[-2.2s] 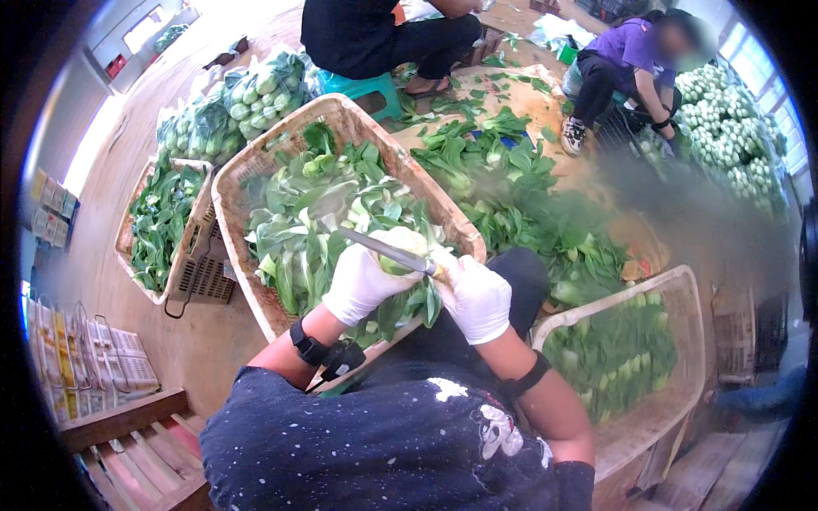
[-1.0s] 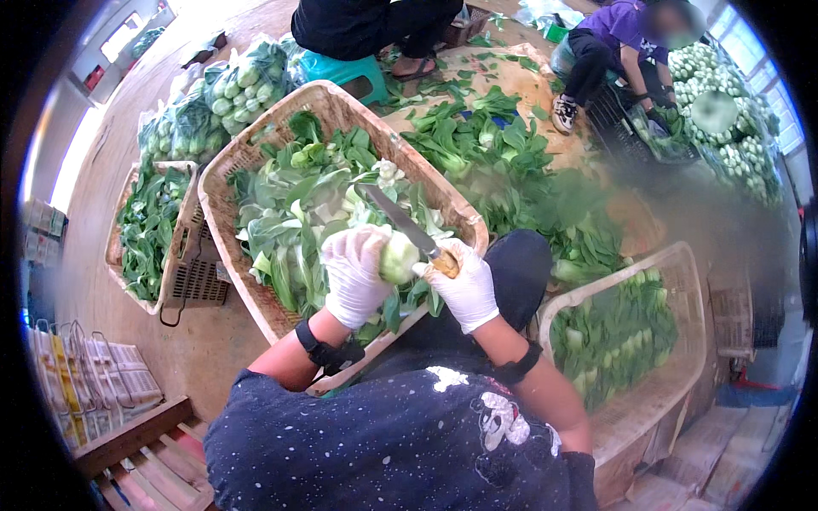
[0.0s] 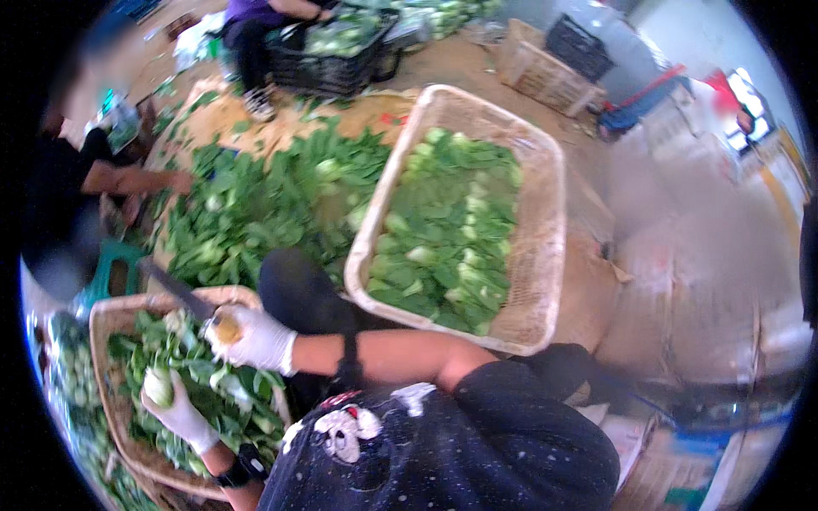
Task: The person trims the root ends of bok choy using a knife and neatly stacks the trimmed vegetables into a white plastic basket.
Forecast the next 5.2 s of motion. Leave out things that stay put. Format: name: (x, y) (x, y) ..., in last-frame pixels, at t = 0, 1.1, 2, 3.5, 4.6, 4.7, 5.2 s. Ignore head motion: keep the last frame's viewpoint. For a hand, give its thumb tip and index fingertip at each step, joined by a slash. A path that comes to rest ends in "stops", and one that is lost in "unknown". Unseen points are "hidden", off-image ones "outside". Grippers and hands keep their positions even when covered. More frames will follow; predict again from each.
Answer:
bok choy: hidden hidden (415, 180) (334, 144) hidden hidden hidden
bok choy: hidden hidden hidden (416, 186) (273, 157) (270, 163) (295, 132)
bok choy: hidden hidden hidden (410, 226) (398, 228) (398, 226) (402, 125)
left hand: (169, 373)/(149, 372) (529, 289)/(540, 265) (427, 244)/(417, 238) (308, 126)/(308, 125) (269, 160)/(247, 167) (266, 165)/(244, 173) (407, 140)/(399, 128)
right hand: (218, 354)/(215, 343) (579, 176)/(584, 178) (406, 190)/(415, 178) (414, 201)/(421, 187) (395, 243)/(404, 221) (398, 241)/(407, 219) (435, 188)/(452, 157)

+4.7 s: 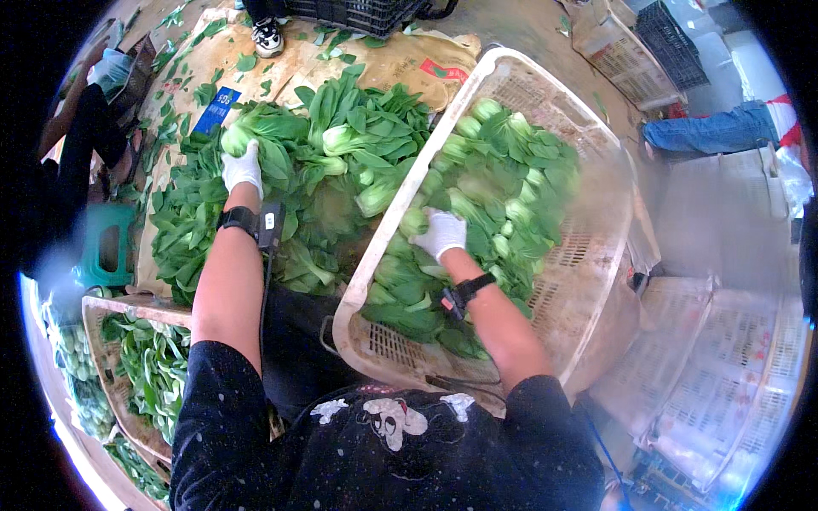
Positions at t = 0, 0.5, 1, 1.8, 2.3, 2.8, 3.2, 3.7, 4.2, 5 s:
knife with yellow handle: hidden hidden hidden (636, 173) (636, 173) (636, 173) (600, 178) (246, 417) (203, 444) (205, 366)
bok choy: (417, 224) (436, 131) hidden hidden hidden hidden hidden hidden hidden hidden
bok choy: hidden (442, 263) (480, 273) (306, 138) (226, 134) (226, 134) (226, 134) (226, 134) hidden hidden
large bok choy: hidden (458, 238) (458, 238) (455, 236) (489, 257) (452, 210) (434, 225) (239, 387) (211, 427) (210, 449)
left hand: (255, 133)/(231, 140) (440, 158)/(434, 122) (357, 110)/(324, 77) (296, 131)/(292, 126) (439, 203)/(429, 153) (467, 243)/(456, 189) (460, 280)/(449, 194) (278, 443)/(221, 372) (234, 458)/(193, 419) (231, 482)/(186, 438)
right hand: (414, 240)/(430, 212) (471, 218)/(504, 170) (465, 291)/(486, 246) (446, 251)/(465, 224) (477, 272)/(502, 241) (593, 180)/(614, 169) (595, 194)/(602, 190) (310, 399)/(268, 393) (230, 421)/(220, 418) (221, 356)/(224, 345)

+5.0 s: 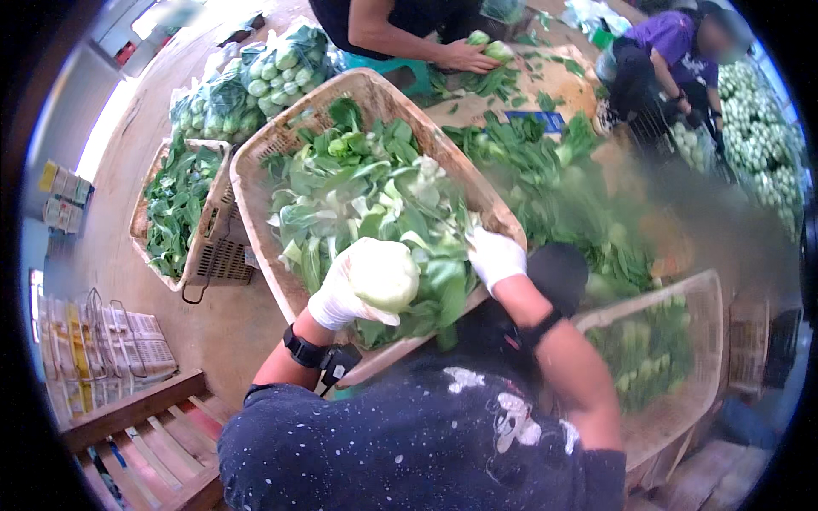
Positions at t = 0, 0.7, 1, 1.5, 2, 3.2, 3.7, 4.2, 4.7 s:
knife with yellow handle: (468, 238) (446, 238) (541, 240) (678, 399) (704, 396) (709, 401) stops
large bok choy: (387, 278) (425, 259) (448, 262) (573, 159) hidden hidden hidden hidden hidden
left hand: (391, 323)/(393, 246) (445, 293)/(445, 242) (440, 304)/(461, 236) (569, 121)/(559, 130) (642, 333)/(640, 336) (669, 356)/(672, 340) (682, 323)/(681, 321) (667, 333)/(665, 338) (666, 341)/(664, 341)
right hand: (469, 247)/(474, 245) (486, 258)/(490, 251) (537, 245)/(544, 244) (668, 403)/(667, 403) (694, 408)/(701, 409) (661, 356)/(680, 337) (687, 363)/(688, 354) (668, 355)/(670, 353) (665, 355)/(677, 338)

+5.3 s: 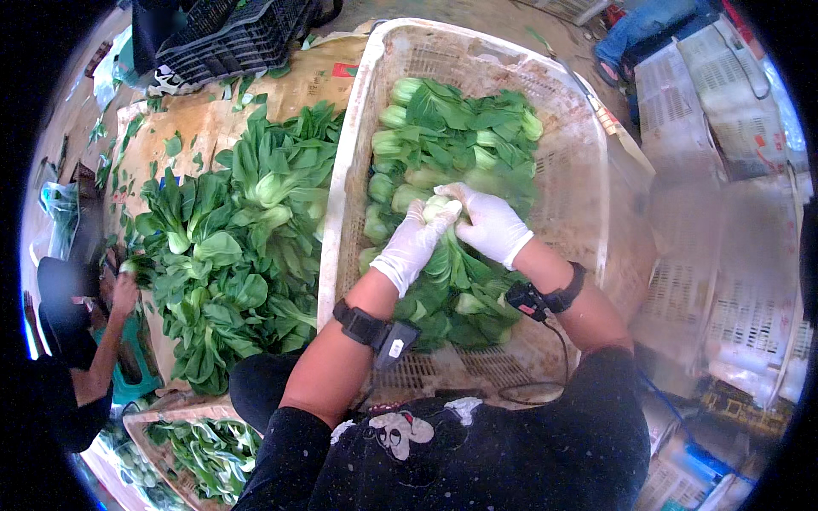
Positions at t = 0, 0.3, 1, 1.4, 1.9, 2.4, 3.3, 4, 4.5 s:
knife with yellow handle: (591, 98) (591, 98) (591, 98) (591, 98) (591, 98) (591, 98) (580, 124) (238, 454) (467, 239)
bok choy: (442, 227) (447, 244) (462, 249) (459, 244) (458, 251) (437, 228) (404, 236) outside (154, 314)
left hand: (451, 206)/(442, 197) (446, 199)/(473, 210) (474, 261)/(481, 225) (470, 266)/(478, 222) (477, 268)/(484, 235) (454, 231)/(450, 199) (421, 250)/(391, 217) (246, 498)/(234, 506) (130, 311)/(132, 299)
right hand: (461, 221)/(444, 192) (493, 202)/(473, 183) (473, 233)/(462, 208) (497, 219)/(490, 206) (467, 225)/(466, 216) (571, 113)/(542, 110) (553, 115)/(559, 104) (257, 430)/(254, 419) (488, 239)/(473, 224)

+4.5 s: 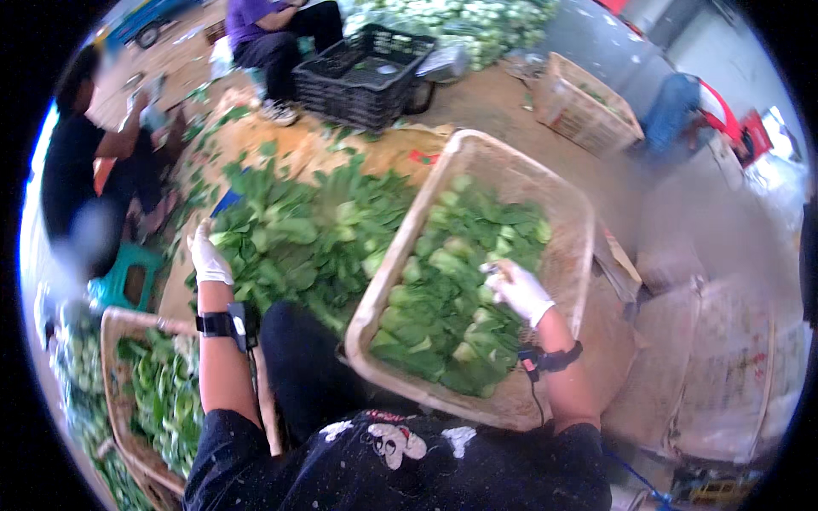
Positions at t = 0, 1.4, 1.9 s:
knife with yellow handle: (488, 268) (576, 192) (576, 192)
small bok choy: (463, 187) (479, 193) (499, 195)
left hand: (221, 219)/(220, 217) (454, 244)/(450, 239) (458, 240)/(452, 234)
right hand: (500, 283)/(492, 273) (463, 195)/(465, 190) (490, 210)/(500, 182)

